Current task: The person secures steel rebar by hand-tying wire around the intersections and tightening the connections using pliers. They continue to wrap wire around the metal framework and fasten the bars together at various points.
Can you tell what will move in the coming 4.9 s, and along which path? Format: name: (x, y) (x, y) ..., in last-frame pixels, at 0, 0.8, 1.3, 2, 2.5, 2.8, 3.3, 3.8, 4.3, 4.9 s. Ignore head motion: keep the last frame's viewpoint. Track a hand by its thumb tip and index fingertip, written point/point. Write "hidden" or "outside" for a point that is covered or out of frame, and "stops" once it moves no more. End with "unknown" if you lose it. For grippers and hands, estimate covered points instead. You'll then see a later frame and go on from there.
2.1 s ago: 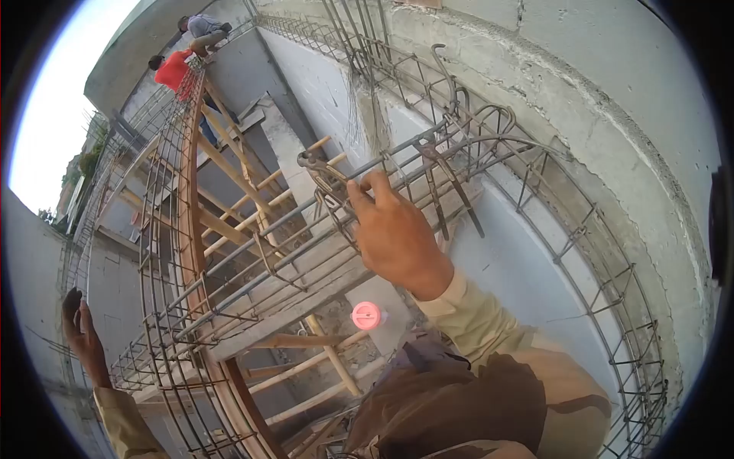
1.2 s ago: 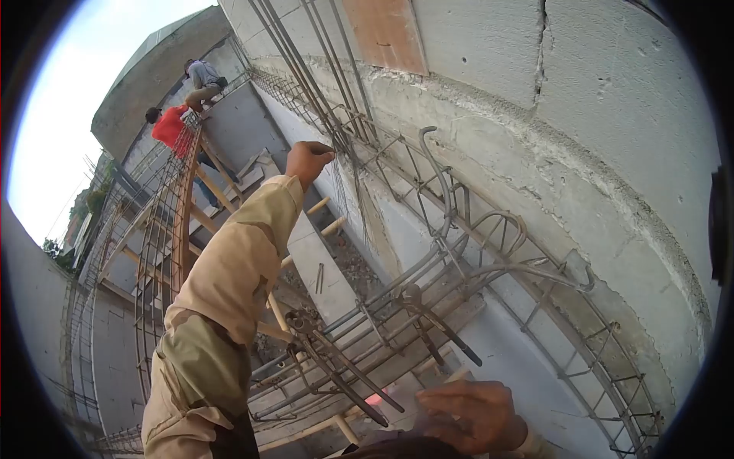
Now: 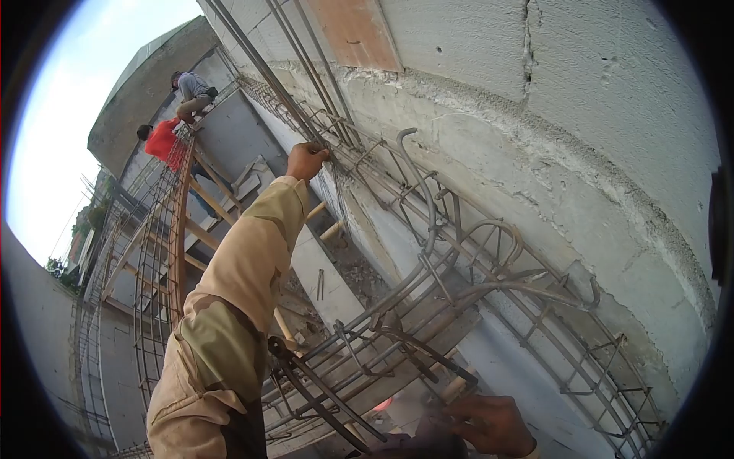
thin tie wire strand: hidden hidden hidden hidden (324, 166) (324, 173) (316, 206) (285, 225) (271, 227) (263, 237)
left hand: (326, 153)/(323, 154) (328, 153)/(326, 157) (329, 157)/(329, 159) (329, 160)/(320, 157) (321, 172)/(318, 166) (321, 171)/(318, 172) (319, 224)/(326, 239) (287, 244)/(296, 253) (259, 246)/(275, 253) (270, 261)/(280, 279)
right hand: (459, 425)/(453, 413) (468, 431)/(466, 414) (462, 433)/(457, 416) (455, 439)/(450, 420) (455, 444)/(452, 424) (453, 444)/(450, 424) (450, 453)/(448, 434) outside/(432, 449) (342, 134)/(347, 131) (325, 158)/(327, 141)

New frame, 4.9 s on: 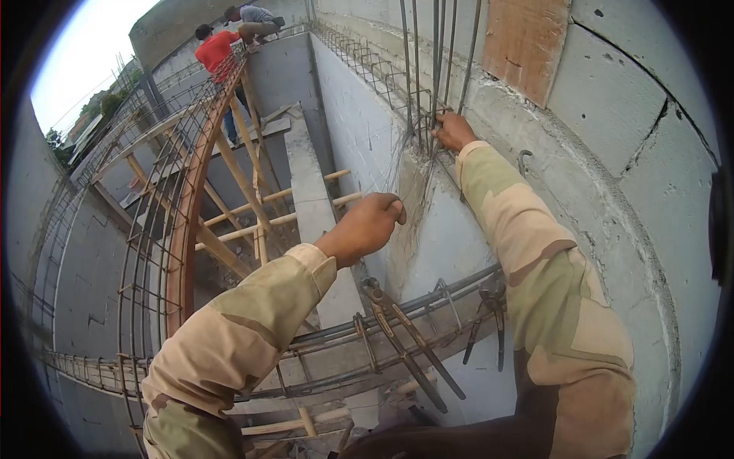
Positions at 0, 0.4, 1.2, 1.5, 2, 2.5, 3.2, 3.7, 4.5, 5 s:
thin tie wire strand: (400, 178) (390, 229) (274, 372) hidden hidden hidden outside outside outside outside
left hand: (398, 203)/(397, 223) (347, 291)/(343, 340) unknown
right hand: (432, 134)/(437, 121) (433, 133)/(437, 122) (436, 130)/(438, 121) (432, 124)/(433, 101) (410, 86)/(411, 49) unknown

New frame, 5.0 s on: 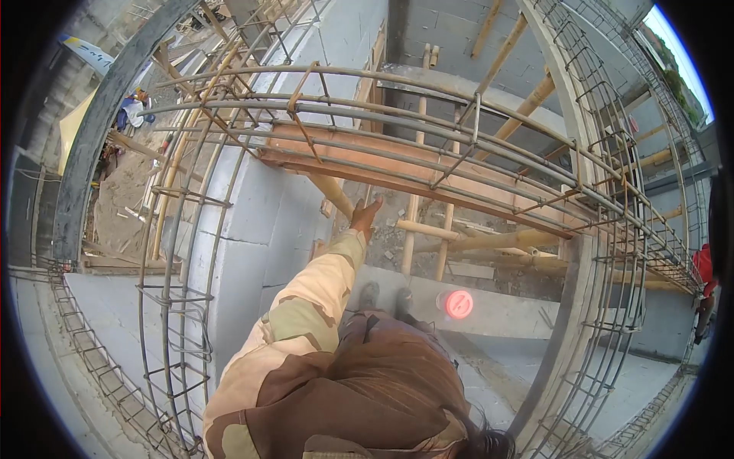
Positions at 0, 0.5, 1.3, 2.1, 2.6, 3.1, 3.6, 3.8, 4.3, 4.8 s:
thin tie wire strand: (369, 207) (429, 286) (411, 287) (423, 279) (423, 279) (424, 287) (426, 282) (437, 285) (448, 290) (450, 313)
left hand: (371, 201)/(364, 205) (422, 276)/(430, 285) (384, 261)/(392, 263) (410, 266)/(408, 263) (412, 270)/(411, 269) (412, 264)/(414, 261) (380, 215)/(383, 204) (395, 211)/(406, 205) (411, 205)/(410, 202) (415, 219)/(419, 225)
right hand: (461, 386)/(458, 390) (432, 292)/(430, 293) (421, 293)/(419, 288) (431, 287)/(431, 282) (430, 290)/(432, 280) (433, 297)/(433, 293) (459, 321)/(453, 321) (469, 328)/(459, 328) (469, 345)/(468, 345) (460, 386)/(460, 386)

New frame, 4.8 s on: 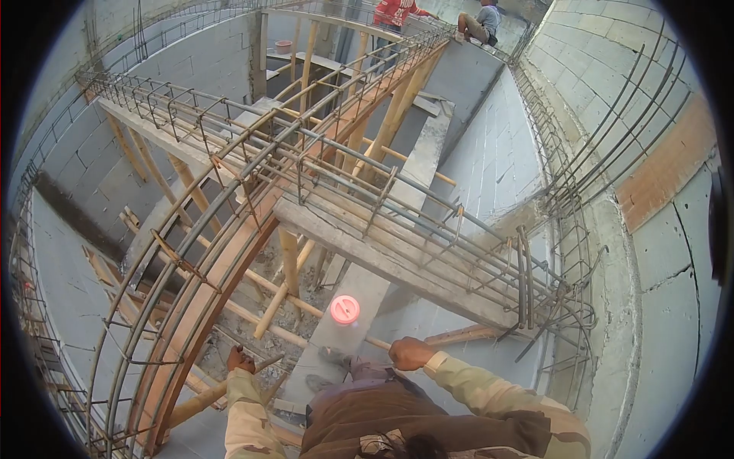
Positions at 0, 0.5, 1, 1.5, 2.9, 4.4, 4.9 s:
thin tie wire strand: (321, 353) (325, 369) (297, 381) (309, 380) (317, 360) (326, 368) (323, 358)
left hand: (233, 348)/(239, 345) (221, 387)/(241, 394) (207, 414)/(219, 413) (227, 407)/(235, 407) (195, 332)/(197, 330) (210, 380)/(215, 375) (218, 363)/(232, 359)
right hand: (395, 368)/(396, 365) (404, 355)/(403, 354) (373, 352)/(370, 352) (388, 352)/(387, 351) (415, 369)/(416, 372) (412, 351)/(414, 353) (407, 340)/(407, 342)

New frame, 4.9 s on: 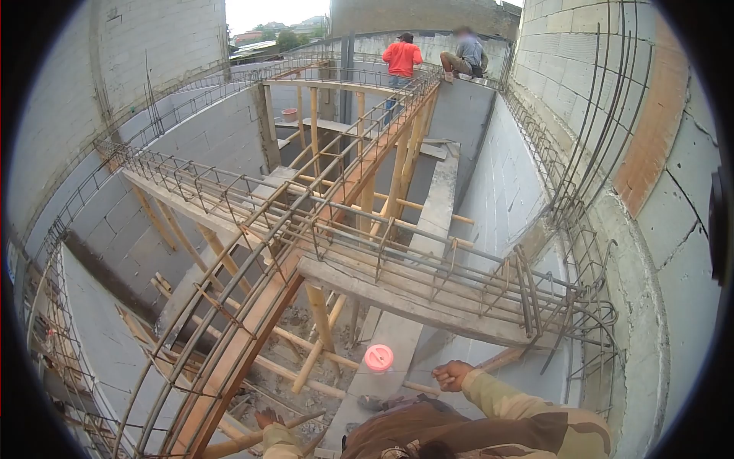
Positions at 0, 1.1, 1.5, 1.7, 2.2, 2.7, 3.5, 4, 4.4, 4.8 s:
thin tie wire strand: (356, 397) (330, 392) (329, 394) (332, 395) (326, 382) (333, 372) (338, 384) (343, 392) (335, 386) (331, 395)
left hand: (254, 408)/(269, 406) (288, 388)/(295, 378) (297, 385)/(292, 380) (289, 390)/(288, 385) (271, 383)/(270, 381) (273, 375)/(275, 371) (279, 371)/(283, 370) (275, 380)/(283, 380) (250, 373)/(252, 370) (248, 380)/(248, 375)
right hand: (433, 372)/(433, 374) (360, 396)/(363, 399) (363, 408)/(367, 408) (374, 396)/(373, 395) (371, 375)/(370, 378) (380, 366)/(381, 368) (392, 392)/(396, 390) (393, 398)/(399, 398) (406, 394)/(405, 393) (391, 388)/(388, 396)

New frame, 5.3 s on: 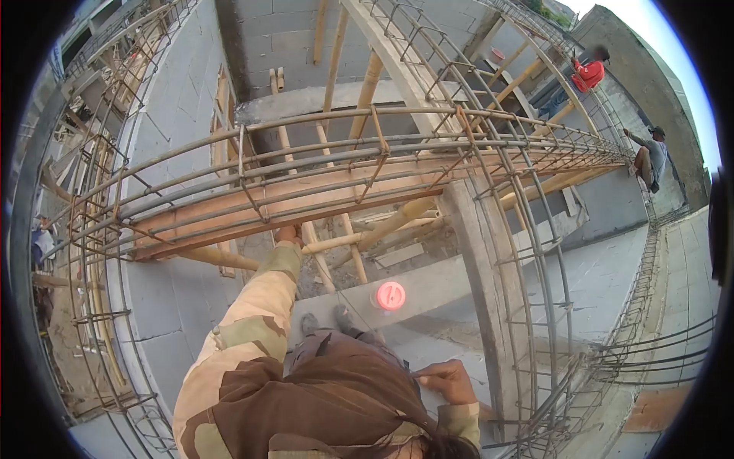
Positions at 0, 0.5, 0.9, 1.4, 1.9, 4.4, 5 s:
thin tie wire strand: (356, 316) (354, 317) (366, 319) (371, 318) (363, 334) hidden hidden
left hand: (291, 216)/(292, 216) (282, 211)/(283, 214) (277, 205)/(277, 209) (266, 198)/(264, 205) (257, 210)/(254, 217) unknown
right hand: (429, 373)/(423, 369) (430, 380)/(426, 379) (445, 379)/(439, 375) (459, 380)/(453, 382) (447, 398)/(442, 402) unknown

